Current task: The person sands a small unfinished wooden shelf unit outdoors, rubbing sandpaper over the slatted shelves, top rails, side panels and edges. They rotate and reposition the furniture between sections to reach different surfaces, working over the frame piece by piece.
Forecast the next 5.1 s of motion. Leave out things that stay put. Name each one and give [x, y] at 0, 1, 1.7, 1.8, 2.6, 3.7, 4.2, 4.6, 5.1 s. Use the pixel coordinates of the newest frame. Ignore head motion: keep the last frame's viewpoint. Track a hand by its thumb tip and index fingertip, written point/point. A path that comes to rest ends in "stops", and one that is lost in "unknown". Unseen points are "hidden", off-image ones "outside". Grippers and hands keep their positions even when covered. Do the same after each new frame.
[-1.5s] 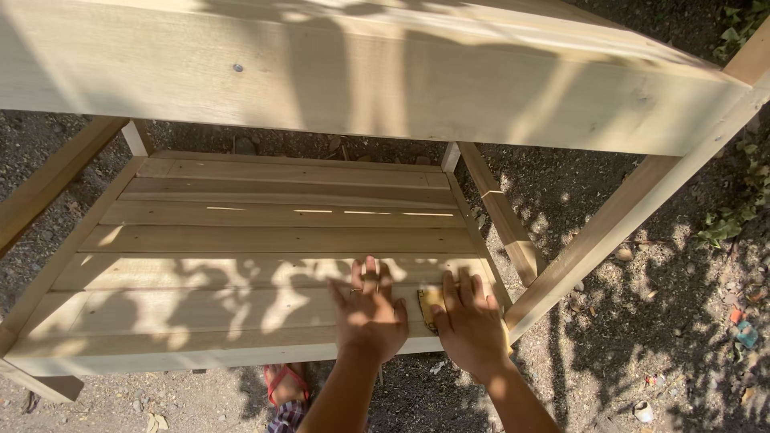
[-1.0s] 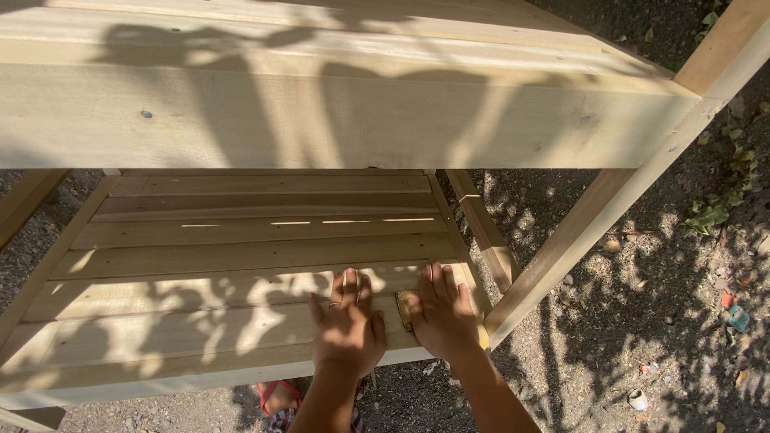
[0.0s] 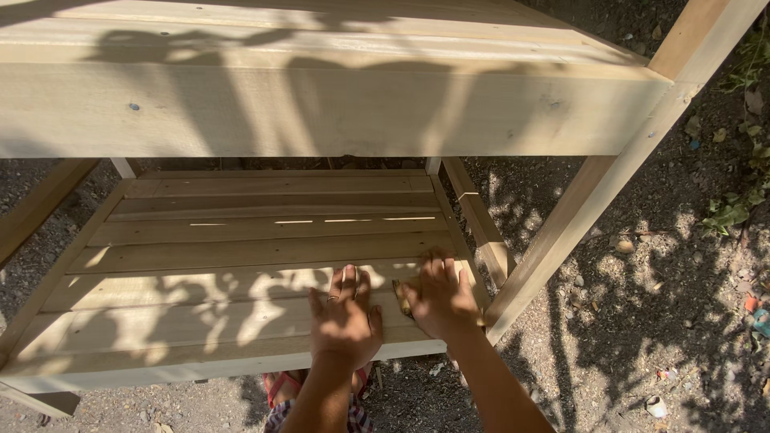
folded yellow and black sandpaper: [415, 295] [352, 250] [277, 235] [245, 201] [272, 232] [258, 262] [233, 264] [150, 200] [149, 199]
left hand: [375, 307]/[362, 271] [238, 288]/[232, 264] [210, 291]/[190, 259] [206, 292]/[184, 259] [252, 258]/[225, 229] [198, 239]/[176, 226] [187, 254]/[158, 229] [136, 281]/[99, 263] [143, 280]/[103, 258]
right hand: [407, 295]/[414, 286] [334, 269]/[357, 265] [275, 253]/[284, 230] [227, 222]/[235, 202] [270, 261]/[272, 235] [257, 293]/[251, 267] [238, 302]/[220, 270] [136, 229]/[137, 205] [129, 223]/[135, 200]

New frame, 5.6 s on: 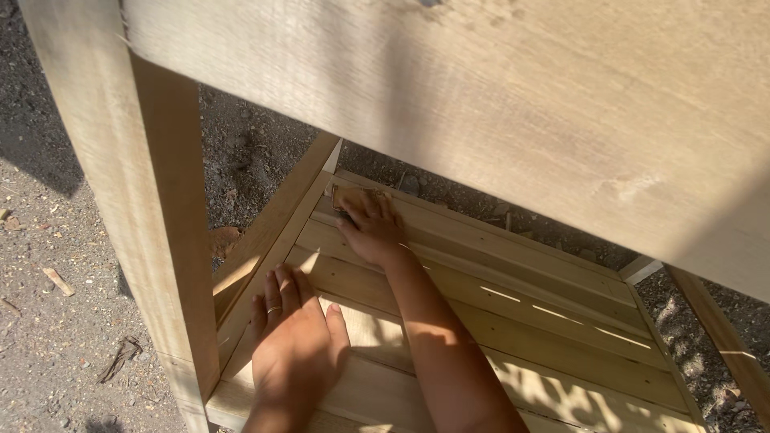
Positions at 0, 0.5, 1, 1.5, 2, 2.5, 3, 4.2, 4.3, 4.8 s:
folded yellow and black sandpaper: [355, 200] [388, 224] [423, 250] [435, 295] [455, 324] [502, 337] [520, 334] [535, 300] [533, 272] [529, 264]
left hand: [332, 309]/[294, 267] [326, 303]/[298, 272] [408, 297]/[384, 263] [399, 285]/[376, 262] [417, 300]/[394, 262] [453, 322]/[437, 273] [478, 316]/[461, 277] [480, 315]/[475, 283] [480, 314]/[476, 283] [476, 312]/[466, 279]
right hand: [335, 221]/[341, 197] [369, 229]/[373, 203] [407, 281]/[403, 254] [424, 345]/[416, 309] [446, 374]/[439, 330] [495, 394]/[478, 354] [509, 386]/[502, 346] [509, 333]/[510, 300] [498, 294]/[502, 266] [498, 284]/[502, 259]

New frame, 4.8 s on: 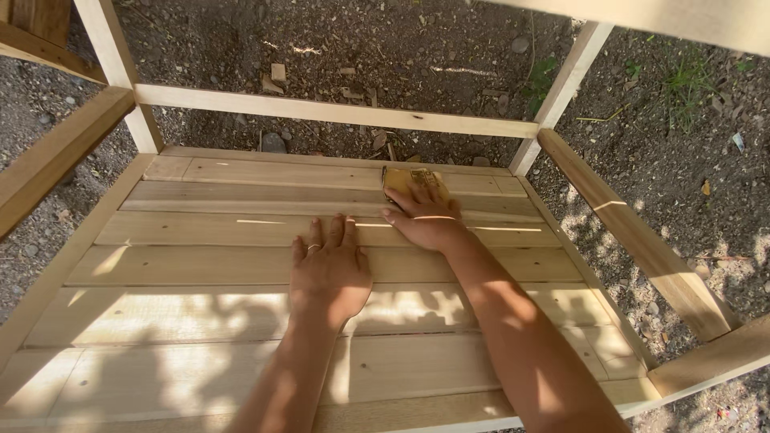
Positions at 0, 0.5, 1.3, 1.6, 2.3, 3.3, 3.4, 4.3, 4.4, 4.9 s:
folded yellow and black sandpaper: [413, 185] [491, 197] [429, 251] [446, 248] [483, 242] [445, 221] [478, 270] [332, 200] [260, 242] [158, 228]
left hand: [359, 249]/[347, 219] [349, 240]/[329, 216] [406, 254]/[377, 216] [409, 256]/[390, 221] [410, 250]/[392, 217] [412, 252]/[393, 224] [396, 257]/[379, 225] [242, 287]/[218, 256] [198, 327]/[172, 298] [144, 316]/[104, 278]
right hand: [384, 215]/[390, 190] [458, 216]/[462, 194] [423, 315]/[418, 270] [419, 212]/[428, 199] [464, 287]/[457, 249] [429, 282]/[423, 241] [469, 331]/[457, 288] [298, 246]/[305, 213] [247, 319]/[250, 285] [175, 300]/[156, 257]

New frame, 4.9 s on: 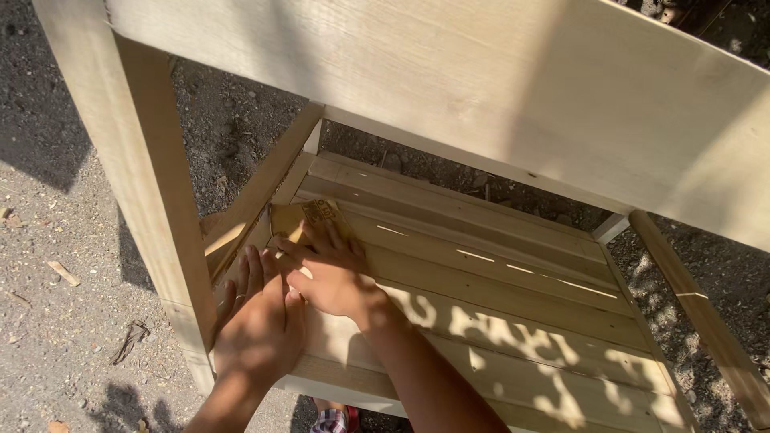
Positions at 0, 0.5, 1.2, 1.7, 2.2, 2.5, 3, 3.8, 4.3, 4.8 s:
folded yellow and black sandpaper: [303, 223] [288, 227] [418, 266] [474, 292] [424, 318] [598, 373] outside [750, 91] outside [765, 159]
pale unfinished wooden shelf unit: [469, 96] [469, 96] [469, 96] [469, 96] [469, 96] [469, 96] [469, 96] [657, 73] [679, 109] [685, 160]
left hand: [291, 292]/[266, 254] [299, 294]/[281, 247] [306, 306]/[274, 252] [290, 302]/[262, 249] [329, 298]/[317, 243] [437, 326]/[446, 258] [575, 200]/[617, 79] [604, 167]/[580, 95] [602, 178]/[587, 115] [601, 245]/[611, 139]
right hand: [303, 283]/[295, 244] [306, 300]/[308, 280] [417, 318]/[403, 283] [477, 346]/[464, 310] [400, 386]/[407, 333] [606, 419]/[585, 381] outside [699, 180]/[692, 170] [736, 198]/[742, 173] [719, 229]/[711, 204]

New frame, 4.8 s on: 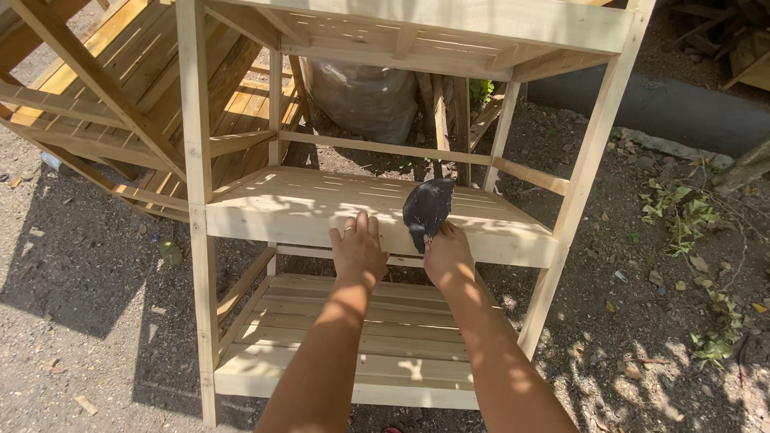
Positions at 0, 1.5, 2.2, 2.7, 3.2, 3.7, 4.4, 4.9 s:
folded yellow and black sandpaper: [427, 212] [394, 165] [472, 148] [401, 319] [474, 381] outside [560, 381] outside
pale unfinished wooden shelf unit: [385, 214] [382, 238] [401, 277] [384, 331] [380, 337] [390, 344] stops
left hand: [387, 253]/[370, 215] [376, 368]/[370, 316] [394, 322]/[384, 279] [364, 375]/[350, 295] outside/[339, 352] outside [177, 388]/[159, 311] [121, 418]/[111, 348]
right hand: [427, 237]/[428, 232] [408, 239]/[418, 198] [481, 242]/[507, 168] [440, 403]/[451, 330] outside outside [477, 370]/[533, 326] outside

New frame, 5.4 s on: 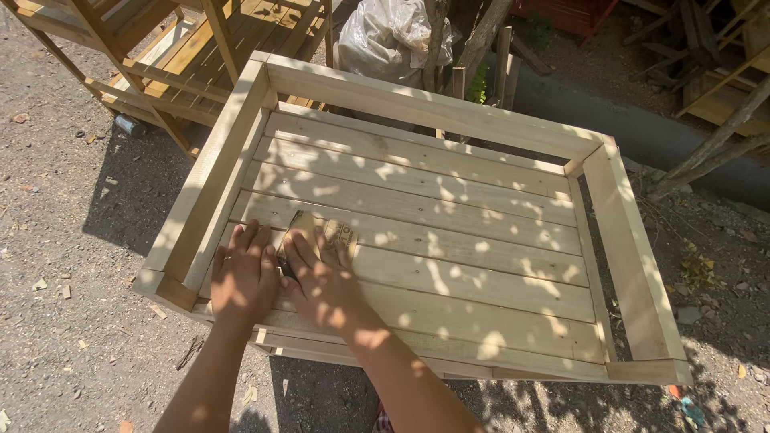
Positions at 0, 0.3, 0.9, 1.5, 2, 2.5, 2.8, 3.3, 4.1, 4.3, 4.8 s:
folded yellow and black sandpaper: [320, 242] [524, 279] [448, 228] [416, 199] [413, 192] [363, 202] [399, 146] [491, 177] [430, 179] [471, 209] [531, 263]
left hand: [269, 250]/[265, 226] [291, 241]/[276, 218] [338, 194]/[322, 168] [338, 194]/[322, 166] [339, 193]/[322, 166] [321, 179]/[300, 156] [331, 185]/[312, 159] [339, 187]/[321, 163] [331, 189]/[316, 165] [325, 191]/[313, 165] [479, 228]/[477, 201]
right hand: [297, 280]/[299, 244] [511, 281]/[504, 262] [426, 250]/[430, 217] [391, 227]/[395, 188] [394, 216]/[401, 181] [356, 237]/[344, 201] [378, 157]/[383, 130] [466, 189]/[475, 164] [409, 204]/[412, 176] [452, 229]/[453, 198] [501, 283]/[511, 250]

